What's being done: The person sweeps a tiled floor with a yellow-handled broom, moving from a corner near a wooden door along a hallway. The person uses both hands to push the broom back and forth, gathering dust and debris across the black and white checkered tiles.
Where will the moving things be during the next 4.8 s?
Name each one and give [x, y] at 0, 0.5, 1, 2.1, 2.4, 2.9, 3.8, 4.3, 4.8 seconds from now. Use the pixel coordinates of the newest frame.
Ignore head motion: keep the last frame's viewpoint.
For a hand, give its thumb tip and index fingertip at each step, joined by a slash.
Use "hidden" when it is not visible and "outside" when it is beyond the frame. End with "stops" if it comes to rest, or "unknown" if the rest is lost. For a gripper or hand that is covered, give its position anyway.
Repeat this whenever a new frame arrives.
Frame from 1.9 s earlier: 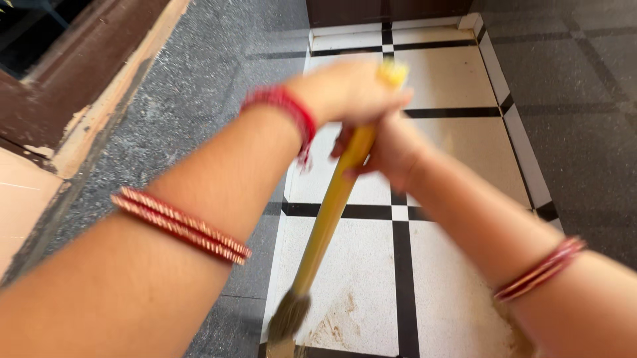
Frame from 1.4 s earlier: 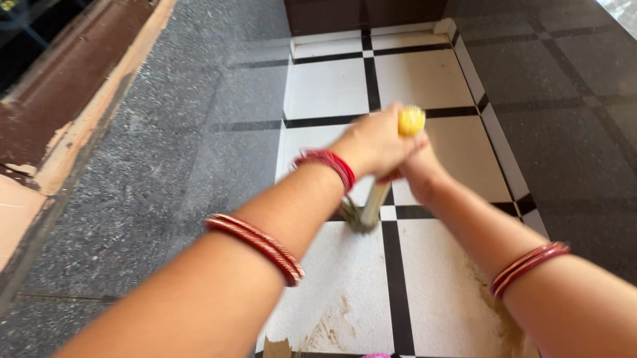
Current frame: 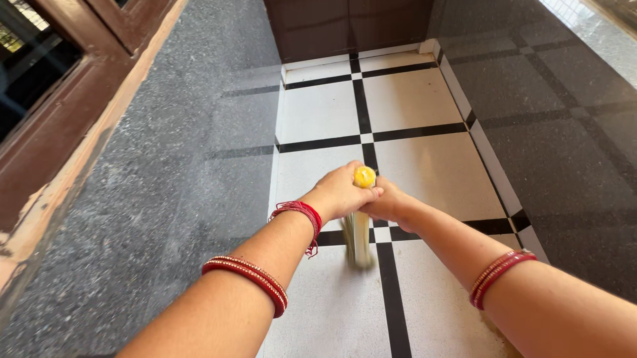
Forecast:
yellow-handled grass broom: [360, 227] [383, 218] [412, 195] outside outside outside outside outside outside
left hand: [381, 192]/[367, 178] [448, 72]/[427, 57] [471, 144]/[458, 110] outside outside outside outside outside outside
right hand: [352, 206]/[353, 199] [382, 126]/[381, 124] [415, 153]/[417, 139] outside/[602, 353] outside outside outside outside outside

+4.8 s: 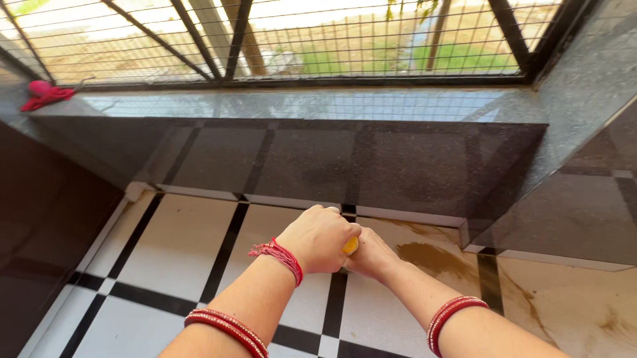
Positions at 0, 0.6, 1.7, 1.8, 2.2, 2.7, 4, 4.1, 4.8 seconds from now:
yellow-handled grass broom: [349, 248] [338, 230] [319, 187] [330, 178] [353, 207] [313, 164] [336, 254] [338, 260] [191, 194]
left hand: [343, 255]/[347, 245] [320, 226]/[331, 221] [318, 164]/[346, 132] [341, 162]/[366, 128] [369, 182]/[388, 160] [346, 109]/[363, 73] [329, 249]/[347, 237] [330, 250]/[349, 237] [192, 159]/[211, 130]
right hand: [333, 259]/[336, 243] [335, 232]/[342, 222] [346, 160]/[364, 150] [355, 156]/[374, 138] [369, 188]/[389, 174] [331, 137]/[340, 124] [352, 245]/[372, 248] [356, 245]/[375, 249] [225, 162]/[246, 140]

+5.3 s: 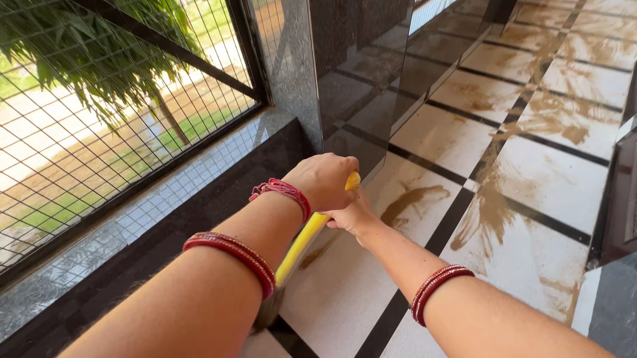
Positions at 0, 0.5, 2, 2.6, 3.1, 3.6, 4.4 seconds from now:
yellow-handled grass broom: [302, 244] [334, 267] [414, 310] [442, 289] [501, 274] [413, 262] [472, 285]
left hand: [349, 198]/[347, 180] [357, 248]/[375, 234] [447, 296]/[470, 271] [464, 280]/[482, 277] [489, 268]/[508, 264] [491, 261]/[509, 249] [548, 315]/[568, 300]
right hand: [317, 207]/[321, 196] [348, 244]/[361, 235] [426, 288]/[432, 275] [447, 278]/[469, 275] [469, 258]/[492, 255] [449, 249]/[460, 241] [504, 288]/[523, 272]

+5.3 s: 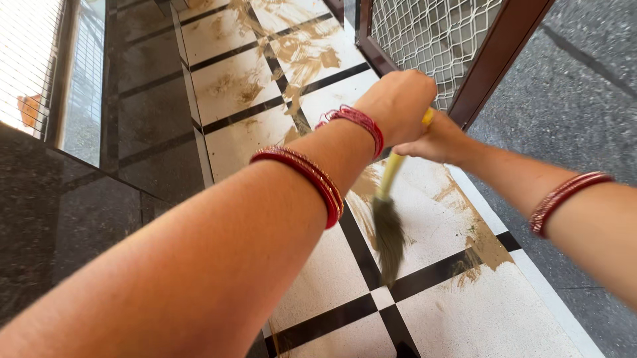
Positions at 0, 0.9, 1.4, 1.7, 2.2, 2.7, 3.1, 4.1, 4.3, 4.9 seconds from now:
yellow-handled grass broom: [388, 181] [372, 59] [474, 131] [473, 175] [536, 209] [504, 223] [450, 182] [467, 188] [455, 219] [334, 151]
left hand: [416, 122]/[416, 108] outside outside [522, 102]/[503, 76] [551, 187]/[572, 158] [507, 204]/[526, 189] [454, 162]/[465, 147] [440, 99]/[429, 89] [437, 152]/[439, 132] [306, 182]/[310, 170]
right hand: [397, 151]/[396, 132] outside [451, 46]/[460, 45] [475, 136]/[480, 126] [534, 190]/[532, 180] [481, 211]/[478, 198] [431, 177]/[421, 158] [441, 149]/[439, 147] [440, 190]/[433, 185] [303, 169]/[294, 162]

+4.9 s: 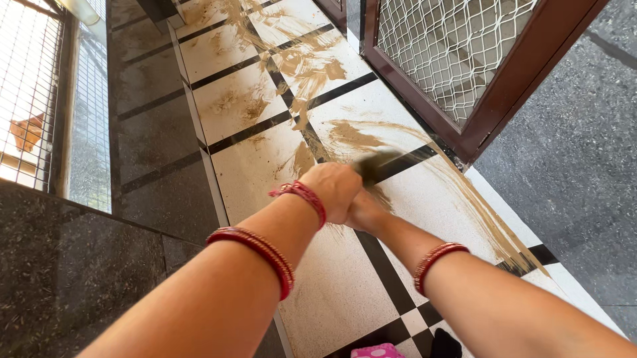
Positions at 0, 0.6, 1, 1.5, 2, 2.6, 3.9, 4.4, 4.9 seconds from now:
yellow-handled grass broom: [364, 174] [396, 108] [485, 146] [549, 240] [511, 243] [417, 148] [479, 212] [408, 156] [399, 139]
left hand: [338, 209]/[341, 196] [410, 42]/[394, 17] [502, 40]/[475, 27] [542, 183]/[537, 171] [469, 193]/[470, 188] [436, 195]/[434, 186] [483, 166]/[465, 155] [417, 159]/[404, 142] [394, 90]/[372, 78]
right hand: [330, 194]/[319, 185] [383, 72]/[384, 66] [462, 99]/[464, 94] [519, 212]/[516, 202] [445, 206]/[451, 195] [418, 192]/[416, 181] [460, 193]/[448, 186] [395, 175]/[386, 160] [375, 122]/[373, 121]

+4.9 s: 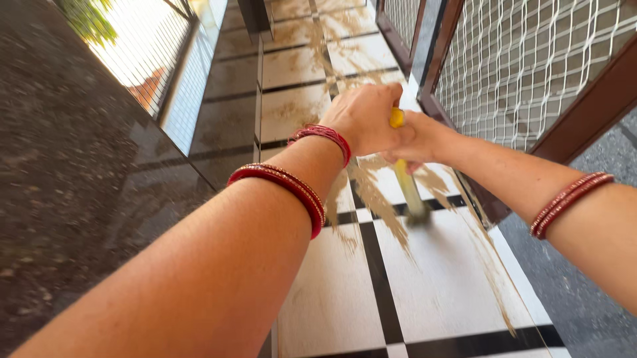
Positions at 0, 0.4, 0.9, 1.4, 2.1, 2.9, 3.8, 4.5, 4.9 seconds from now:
yellow-handled grass broom: [406, 179] [398, 248] [363, 217] [322, 152] [422, 220] [358, 183] [353, 147] [298, 104] [242, 91]
left hand: [404, 133]/[387, 116] [377, 182]/[370, 172] [333, 191]/[334, 188] [322, 206]/[314, 182] [340, 213]/[336, 207] [313, 220]/[315, 212] [336, 169]/[336, 169] [311, 115]/[296, 115] [256, 19]/[233, 24]
right hand: [389, 156]/[389, 154] [378, 210]/[372, 205] [330, 204]/[333, 190] [320, 202]/[316, 189] [353, 219]/[355, 212] [310, 215]/[318, 208] [328, 179]/[333, 169] [305, 134]/[291, 121] [247, 75]/[233, 71]

